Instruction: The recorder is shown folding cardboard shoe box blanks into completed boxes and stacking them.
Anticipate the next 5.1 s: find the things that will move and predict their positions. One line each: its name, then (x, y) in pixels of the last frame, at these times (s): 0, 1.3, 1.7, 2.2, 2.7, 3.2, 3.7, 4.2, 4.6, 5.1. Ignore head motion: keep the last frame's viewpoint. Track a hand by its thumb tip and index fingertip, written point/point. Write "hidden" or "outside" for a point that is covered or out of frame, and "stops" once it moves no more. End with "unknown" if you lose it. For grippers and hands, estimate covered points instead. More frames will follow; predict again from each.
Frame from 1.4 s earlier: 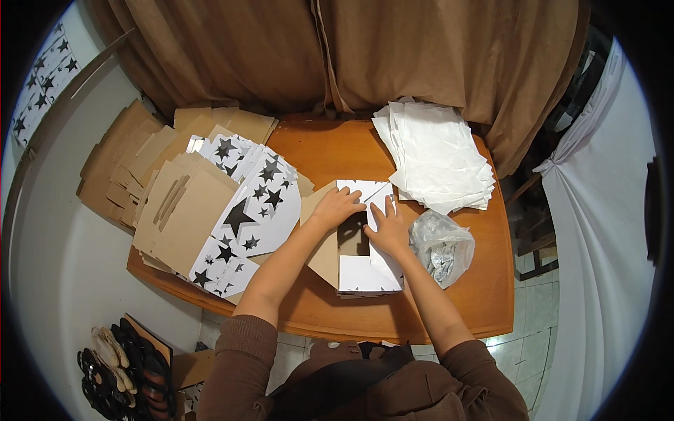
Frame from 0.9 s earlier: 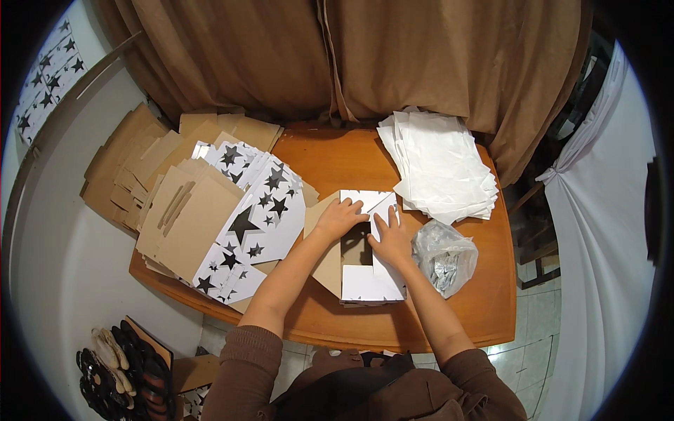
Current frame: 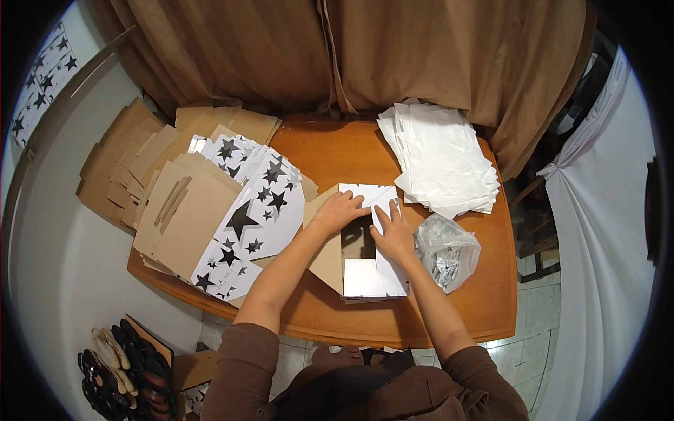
star-patterned shoe box: (372, 244) (369, 243) (368, 243) (366, 244) (366, 244) (368, 242) (359, 175) (351, 243) (352, 268) (363, 276)
left hand: (354, 213)/(365, 210) (375, 234)/(360, 208) (365, 241)/(360, 222) (357, 233)/(358, 218) (358, 227)/(356, 213) (346, 220)/(343, 214) (297, 168)/(316, 170) (325, 272)/(310, 242) (330, 309)/(316, 281) (352, 337)/(356, 318)
right hand: (372, 229)/(378, 206) (390, 226)/(396, 207) (390, 224)/(395, 205) (387, 224)/(393, 206) (385, 224)/(399, 207) (387, 223)/(387, 216) (387, 195)/(398, 175) (383, 271)/(385, 266) (371, 298)/(382, 280) (397, 292)/(401, 278)

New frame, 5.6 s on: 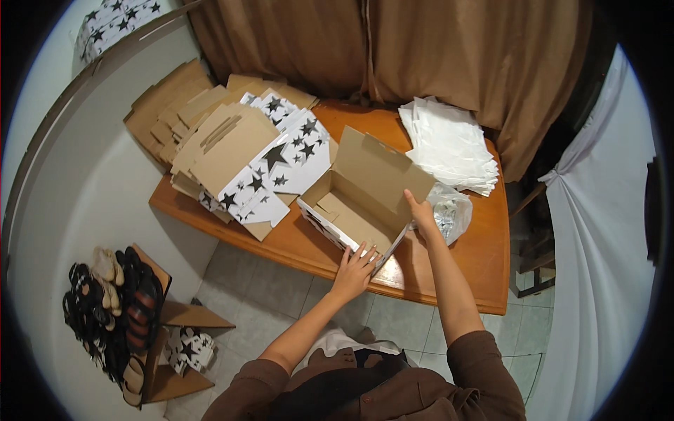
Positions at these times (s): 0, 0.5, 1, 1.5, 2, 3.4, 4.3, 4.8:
left hand: (369, 271)/(380, 255) (368, 244)/(374, 222) (317, 199)/(314, 192) (316, 201)/(316, 191) (306, 199)/(314, 196) (304, 223)/(309, 213) (306, 223)/(309, 217) (304, 209)/(305, 207)
right hand: (406, 190)/(406, 194) (399, 193)/(421, 176) (324, 235)/(318, 214) (334, 243)/(327, 223) (315, 225)/(314, 219) (345, 244)/(339, 229) (394, 249)/(390, 243) (325, 194)/(322, 187)

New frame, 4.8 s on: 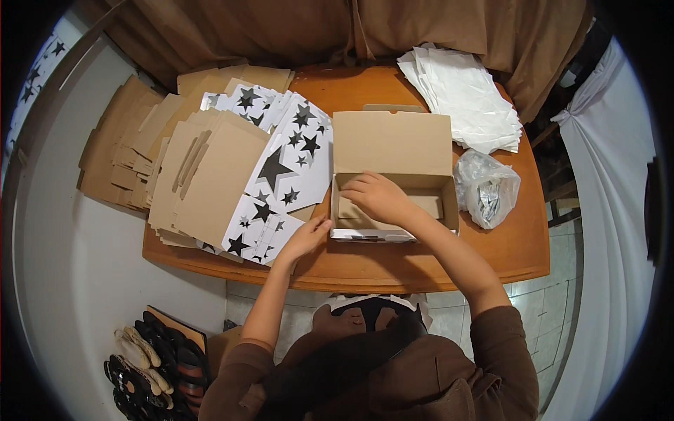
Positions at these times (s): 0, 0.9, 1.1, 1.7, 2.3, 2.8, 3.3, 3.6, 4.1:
white tissue paper sheet: (461, 99) (461, 99) (461, 99) (461, 99) (461, 99) (461, 99) (461, 99) (460, 100) (444, 108)
left hand: (329, 223)/(325, 215) (337, 227)/(324, 222) (354, 221)/(340, 205) (456, 244)/(450, 228) (445, 234)/(440, 230) (444, 233)/(440, 234) (446, 214)/(432, 212) (464, 157)/(459, 146) (458, 146)/(456, 128)
right hand: (353, 203)/(346, 195) (339, 189)/(334, 192) (395, 190)/(380, 191) (457, 208)/(445, 200) (443, 193)/(440, 198) (442, 191)/(440, 192) (452, 188)/(444, 187) (472, 143)/(468, 138) (467, 143)/(463, 130)

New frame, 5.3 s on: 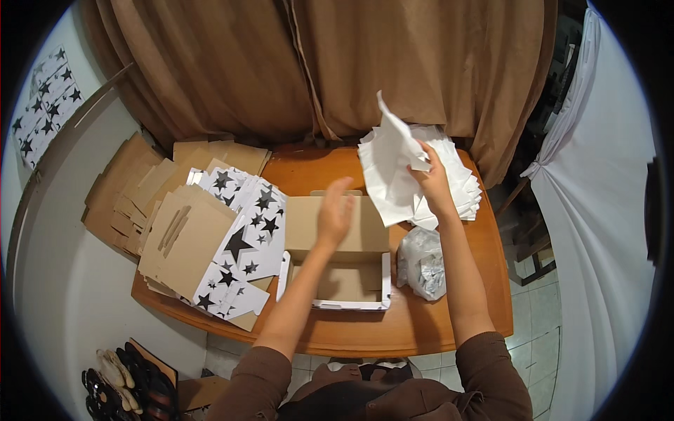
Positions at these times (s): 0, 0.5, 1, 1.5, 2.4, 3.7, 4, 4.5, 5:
white tissue paper sheet: (395, 166) (338, 207) (341, 261) (336, 269) (337, 280) (341, 281) (338, 284) (340, 283) (330, 282)
left hand: (353, 196)/(349, 180) (279, 219)/(259, 196) (283, 257)/(280, 255) (316, 272)/(311, 246) (320, 300)/(335, 271) (311, 282)/(312, 279) (325, 282)/(331, 273) (309, 280)/(320, 267) (385, 280)/(386, 273)
right hand: (409, 165)/(416, 141) (380, 213)/(376, 202) (395, 253)/(399, 243) (351, 267)/(343, 244) (344, 305)/(332, 278) (371, 278)/(374, 275) (354, 283)/(346, 275) (379, 284)/(363, 269) (397, 280)/(395, 274)

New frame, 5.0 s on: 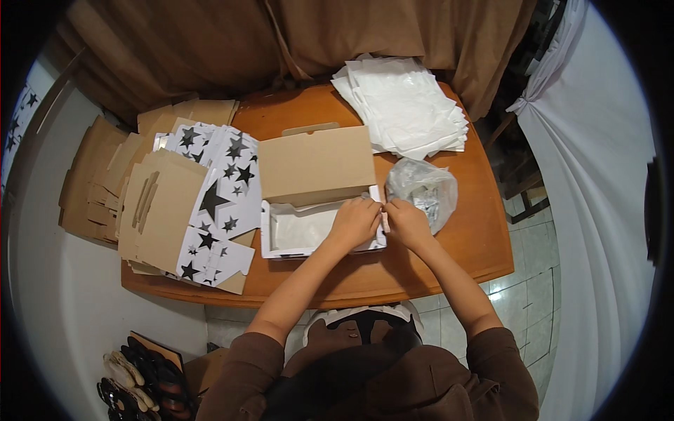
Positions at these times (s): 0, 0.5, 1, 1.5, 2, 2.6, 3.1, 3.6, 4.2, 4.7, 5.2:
star-patterned shoe box: (321, 198) (321, 198) (321, 198) (322, 197) (323, 199) (321, 196) (311, 214) (319, 196) stops
small silica gel packet: hidden hidden (383, 209) (298, 228) (298, 228) (298, 228) (298, 228) hidden hidden hidden hidden
left hand: (377, 218)/(377, 210) (414, 215)/(411, 209) (378, 214)/(375, 206) (280, 220)/(277, 213) (267, 198)/(266, 191) (278, 182)/(274, 162) (269, 189)/(274, 178) (272, 201)/(283, 189) stops
right hand: (390, 217)/(387, 211) (425, 199)/(423, 194) (387, 206)/(386, 201) (317, 211)/(311, 203) (353, 160)/(343, 123) (358, 149)/(350, 119) (361, 185)/(352, 176) (339, 218)/(331, 197) (334, 227)/(329, 213) (336, 238)/(331, 228) (338, 213)/(336, 195)

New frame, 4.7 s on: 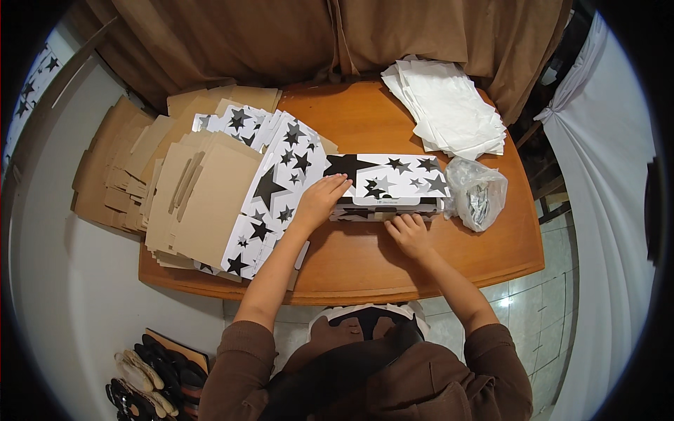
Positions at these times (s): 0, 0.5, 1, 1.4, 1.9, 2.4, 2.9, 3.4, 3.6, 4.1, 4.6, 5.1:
star-patterned shoe box: (385, 186) (385, 187) (383, 186) (381, 186) (383, 185) (382, 185) (382, 185) (382, 185) (383, 185) (383, 184) (385, 190) (392, 212)
left hand: (333, 194)/(349, 180) (334, 196)/(347, 182) (345, 207)/(353, 191) (360, 212)/(365, 202) (361, 218)/(365, 208) (376, 224)/(372, 218) (375, 219)/(371, 216) (372, 223)/(377, 216) (371, 221)/(377, 215) (386, 215)/(383, 191) (380, 218)/(385, 196) (383, 279)/(370, 251)
right hand: (394, 231)/(390, 222) (404, 206)/(405, 187) (402, 210)/(395, 192) (407, 214)/(403, 199) (406, 218)/(407, 210) (395, 224)/(396, 217) (398, 225)/(391, 218) (396, 223)/(392, 216) (395, 220)/(394, 215) (399, 195)/(401, 187) (411, 183)/(420, 171) (433, 228)/(426, 224)

